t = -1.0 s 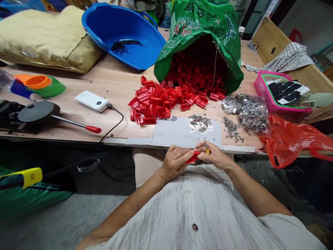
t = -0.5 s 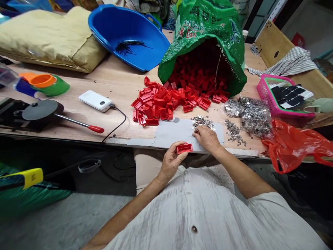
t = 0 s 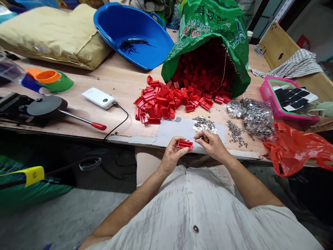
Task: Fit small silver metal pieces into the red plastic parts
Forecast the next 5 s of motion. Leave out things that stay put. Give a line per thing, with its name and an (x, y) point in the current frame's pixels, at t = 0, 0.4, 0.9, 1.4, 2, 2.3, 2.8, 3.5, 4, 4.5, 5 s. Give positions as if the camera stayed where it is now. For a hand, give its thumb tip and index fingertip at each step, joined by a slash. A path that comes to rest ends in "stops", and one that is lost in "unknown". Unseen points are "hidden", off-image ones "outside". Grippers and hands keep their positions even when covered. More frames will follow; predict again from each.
red plastic part: (185, 144) (188, 145) (189, 146) (186, 142) (188, 142) (187, 142) (191, 145) (194, 159) hidden hidden hidden
small yellow-handled pick tool: (204, 138) (203, 147) (201, 148) (202, 145) (197, 146) (194, 146) (200, 145) (207, 137) (224, 132) (232, 142) (231, 141)
left hand: (188, 148)/(185, 139) (190, 148)/(189, 134) (192, 152)/(192, 138) (192, 148)/(191, 139) (191, 147)/(193, 140) (191, 147)/(193, 141) (189, 140)/(187, 144) (195, 154)/(191, 158) (192, 166)/(192, 158) (165, 124)/(163, 116) (164, 115)/(163, 107)
right hand: (196, 140)/(195, 140) (195, 149)/(194, 151) (195, 154)/(196, 151) (200, 148)/(196, 144) (197, 148)/(193, 148) (195, 147)/(192, 148) (199, 150)/(192, 139) (205, 139)/(201, 137) (222, 133)/(220, 132) (232, 141)/(232, 141) (229, 141)/(230, 142)

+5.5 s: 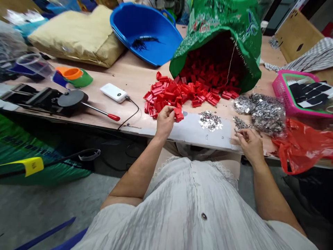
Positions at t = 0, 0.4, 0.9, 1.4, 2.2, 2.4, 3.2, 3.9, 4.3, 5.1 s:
red plastic part: (177, 113) (190, 134) (199, 138) (198, 138) (199, 143) (199, 143) (199, 148) (191, 142) (190, 140) (194, 140)
small yellow-handled pick tool: (240, 135) (225, 137) (214, 141) (217, 141) (212, 144) (213, 142) (213, 145) hidden hidden (208, 134)
left hand: (176, 111)/(177, 111) (193, 130)/(196, 124) (197, 132)/(202, 127) (198, 137)/(201, 132) (203, 149)/(202, 138) (202, 148)/(200, 137) (203, 153)/(203, 144) (193, 146)/(188, 137) (192, 144)/(187, 136) (199, 145)/(195, 135)
right hand: (238, 135)/(237, 133) (221, 138)/(220, 138) (209, 142)/(207, 141) (212, 141)/(211, 142) (208, 144)/(203, 143) (210, 142)/(205, 141) (204, 148)/(207, 145) (206, 127)/(202, 127) (205, 127)/(204, 128) (199, 136)/(200, 136)

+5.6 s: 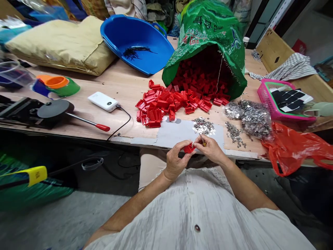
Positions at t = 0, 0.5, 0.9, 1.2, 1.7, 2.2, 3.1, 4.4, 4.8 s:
red plastic part: (189, 148) (189, 148) (190, 148) (190, 147) (188, 142) (188, 141) (188, 141) (190, 147) (191, 161)
small yellow-handled pick tool: (202, 141) (201, 141) (202, 141) (204, 140) (204, 140) (199, 146) (197, 144) hidden (214, 143)
left hand: (193, 153)/(189, 144) (194, 153)/(189, 143) (194, 154)/(191, 144) (194, 154)/(190, 143) (191, 147)/(191, 139) (190, 146)/(194, 140) (192, 147)/(193, 140) (188, 142)/(187, 147) (190, 154)/(188, 157)
right hand: (194, 144)/(195, 145) (193, 143)/(197, 146) (193, 143)/(198, 146) (196, 142)/(200, 145) (200, 143)/(197, 140) (198, 147)/(195, 146) (198, 147)/(194, 145) (197, 148)/(191, 143) (212, 145)/(209, 141)

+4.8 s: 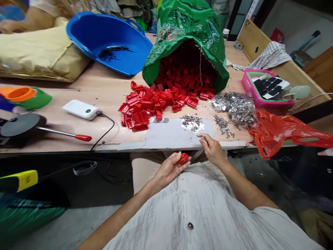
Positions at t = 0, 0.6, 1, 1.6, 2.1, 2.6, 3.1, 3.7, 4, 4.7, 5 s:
red plastic part: hidden hidden hidden (159, 117) (174, 136) (175, 140) (179, 147) (179, 148) (181, 149) (185, 148) (185, 151)
small yellow-handled pick tool: (203, 138) (231, 132) (226, 133) (229, 133) (201, 134) (189, 140) (189, 142) (190, 141) (193, 138) (199, 143) (198, 144)
left hand: (181, 152)/(179, 155) (181, 156)/(182, 154) (166, 135)/(166, 131) (162, 121)/(162, 120) (175, 142)/(173, 137) (176, 143)/(173, 132) (177, 144)/(180, 137) (178, 144)/(180, 139) (180, 145)/(183, 140) (188, 153)/(189, 145) (187, 155)/(187, 148)
right hand: (201, 140)/(198, 137) (230, 133)/(228, 132) (225, 133)/(225, 133) (227, 132)/(226, 132) (199, 134)/(199, 134) (185, 140)/(183, 141) (185, 141)/(180, 142) (187, 142)/(182, 144) (186, 143)/(189, 142) (190, 146)/(196, 145) (190, 148)/(192, 144)

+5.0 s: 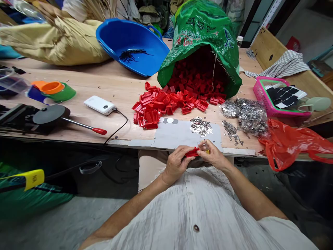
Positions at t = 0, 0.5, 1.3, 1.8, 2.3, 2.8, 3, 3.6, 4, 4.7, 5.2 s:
red plastic part: (193, 153) (191, 152) (190, 150) (187, 144) (188, 141) (189, 143) (187, 144) (186, 142) (186, 143) (185, 143) (188, 146)
small yellow-handled pick tool: (206, 148) (208, 150) (210, 130) (211, 131) (202, 143) (202, 144) (203, 142) (198, 146) (196, 146) (194, 145) (197, 146)
left hand: (195, 158)/(195, 150) (191, 157)/(190, 148) (191, 152)/(186, 143) (188, 146)/(186, 137) (189, 143)/(188, 132) (190, 145)/(190, 134) (189, 147)/(188, 136) (189, 147)/(191, 140) (189, 148)/(192, 140) (190, 148)/(191, 141) (186, 141)/(184, 146)
right hand: (197, 151)/(200, 147) (200, 152)/(199, 145) (208, 132)/(206, 132) (208, 131)/(206, 131) (197, 143)/(194, 144) (196, 148)/(194, 144) (200, 146)/(195, 139) (197, 148)/(193, 146) (196, 147)/(192, 146) (194, 147)/(191, 146) (196, 150)/(189, 141)

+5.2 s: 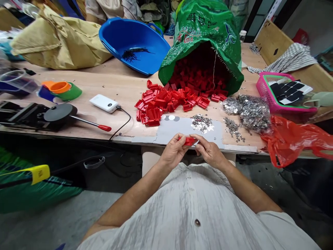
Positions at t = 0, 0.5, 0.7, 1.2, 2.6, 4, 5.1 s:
small yellow-handled pick tool: (197, 142) hidden hidden hidden (232, 138) (224, 141) (207, 142)
left hand: (187, 137)/(185, 141) (187, 138)/(186, 144) (186, 137)/(188, 141) (187, 139)/(188, 142) (154, 124)/(153, 125) (196, 150)/(194, 145) (194, 150)/(196, 146)
right hand: (196, 146)/(190, 137) (197, 143)/(189, 139) (195, 146)/(189, 138) (196, 143)/(189, 140) (229, 138)/(226, 136) (222, 142)/(221, 141) (203, 145)/(199, 145)

